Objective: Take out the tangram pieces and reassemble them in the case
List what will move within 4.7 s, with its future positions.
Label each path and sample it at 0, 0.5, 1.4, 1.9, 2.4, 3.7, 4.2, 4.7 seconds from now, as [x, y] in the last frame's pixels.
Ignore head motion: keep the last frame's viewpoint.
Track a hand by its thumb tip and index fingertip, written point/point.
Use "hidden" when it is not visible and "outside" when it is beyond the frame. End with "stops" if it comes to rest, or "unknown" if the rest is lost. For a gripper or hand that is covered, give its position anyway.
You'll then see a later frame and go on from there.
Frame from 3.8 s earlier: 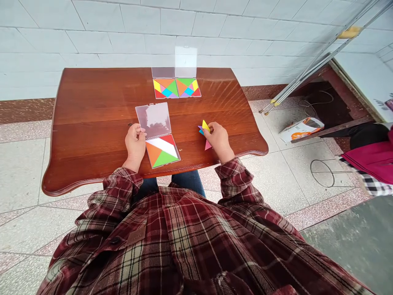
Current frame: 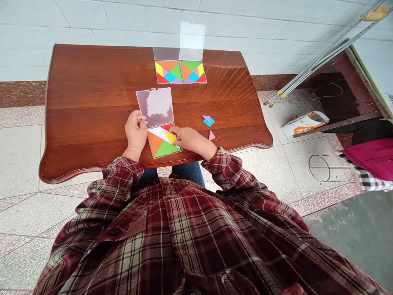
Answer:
right hand: [176, 143]/[170, 136] [176, 143]/[167, 135] [177, 133]/[174, 128] [177, 133]/[174, 129] [172, 138]/[169, 134] [175, 142]/[171, 140] [172, 144]/[168, 140] [170, 145]/[166, 138]

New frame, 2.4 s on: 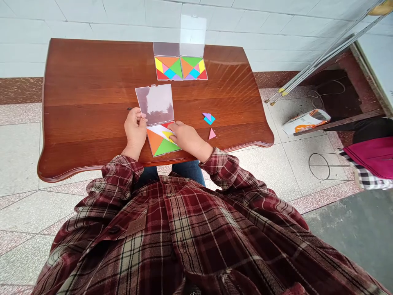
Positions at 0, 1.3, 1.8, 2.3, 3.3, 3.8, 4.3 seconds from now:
yellow parallelogram piece: [168, 135] [172, 142] [170, 140] [168, 138] [175, 136] [175, 141] [174, 142]
right hand: [172, 136]/[169, 132] [175, 140]/[171, 138] [172, 143]/[168, 138] [170, 143]/[166, 136] [175, 138]/[174, 132] [177, 143]/[176, 138] [177, 143]/[176, 139]

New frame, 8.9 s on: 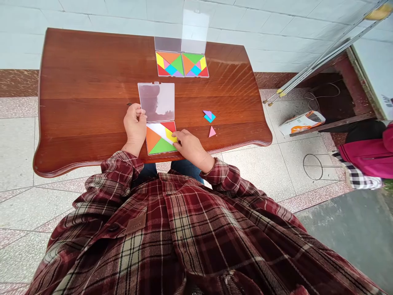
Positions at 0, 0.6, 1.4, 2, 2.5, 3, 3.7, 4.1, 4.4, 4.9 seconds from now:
yellow parallelogram piece: [170, 135] [167, 137] [155, 126] stops
blue square piece: [210, 118] [210, 118] [210, 118] [210, 118] [210, 118] [210, 118] [209, 116] [210, 117] [215, 125] [212, 124]
small purple triangle piece: [208, 113] [208, 113] [208, 113] [208, 113] [208, 113] [208, 113] [208, 113] [209, 114] [214, 122] [206, 122]
right hand: [176, 143]/[172, 136] [176, 144]/[171, 139] [165, 127]/[160, 128] [184, 126]/[177, 121] [199, 127]/[194, 123] [209, 132]/[211, 129] [209, 123]/[211, 117] [207, 120]/[213, 117] [214, 129]/[217, 127] [212, 129]/[213, 123]

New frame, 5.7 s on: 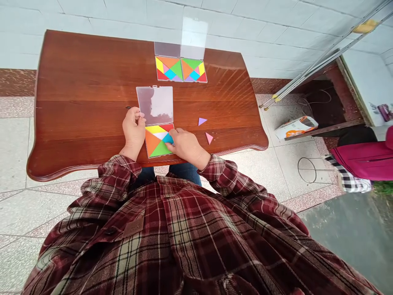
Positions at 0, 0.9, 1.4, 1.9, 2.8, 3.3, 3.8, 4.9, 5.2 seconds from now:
small purple triangle piece: [202, 121] [202, 121] [202, 121] [199, 122] [198, 124] [160, 135] stops
right hand: [168, 143]/[171, 138] [171, 141]/[171, 138] [177, 137]/[171, 133] [202, 124]/[198, 120] [199, 126]/[198, 124] [165, 131]/[162, 134] [163, 137]/[161, 139] [168, 131]/[166, 136] [189, 126]/[185, 128]

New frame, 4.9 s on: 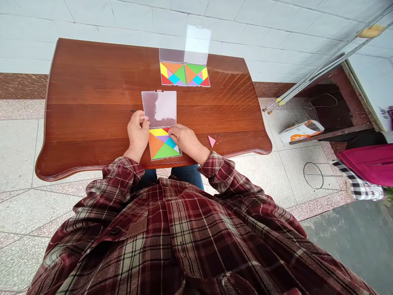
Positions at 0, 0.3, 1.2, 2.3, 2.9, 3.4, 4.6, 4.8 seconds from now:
clear plastic tangram case: [161, 126] [162, 126] [161, 126] [162, 126] [162, 126] [162, 126] [136, 65] [137, 62]
yellow parallelogram piece: [159, 132] [159, 132] [159, 132] [159, 132] [159, 132] [159, 132] [134, 70] [135, 67]
blue square piece: [171, 143] [171, 143] [171, 143] [171, 143] [171, 143] [171, 143] [147, 77] [146, 75]
small purple triangle piece: [163, 138] [163, 138] [163, 138] [163, 138] [163, 138] [163, 138] [139, 75] [139, 73]
small pink triangle piece: [212, 141] [207, 142] [188, 146] [176, 145] [177, 146] [177, 146] [152, 85] [150, 84]
left hand: [145, 122]/[145, 114] [147, 120]/[145, 114] [147, 119]/[145, 114] [148, 119]/[146, 113] [148, 119]/[145, 115] [147, 120]/[145, 115] [118, 60]/[117, 51] [119, 56]/[119, 46]
right hand: [171, 134]/[169, 139] [192, 129]/[188, 131] [188, 143]/[192, 147] [177, 147]/[175, 147] [179, 149]/[176, 148] [184, 145]/[183, 146] [191, 138]/[188, 140] [191, 138]/[187, 140]

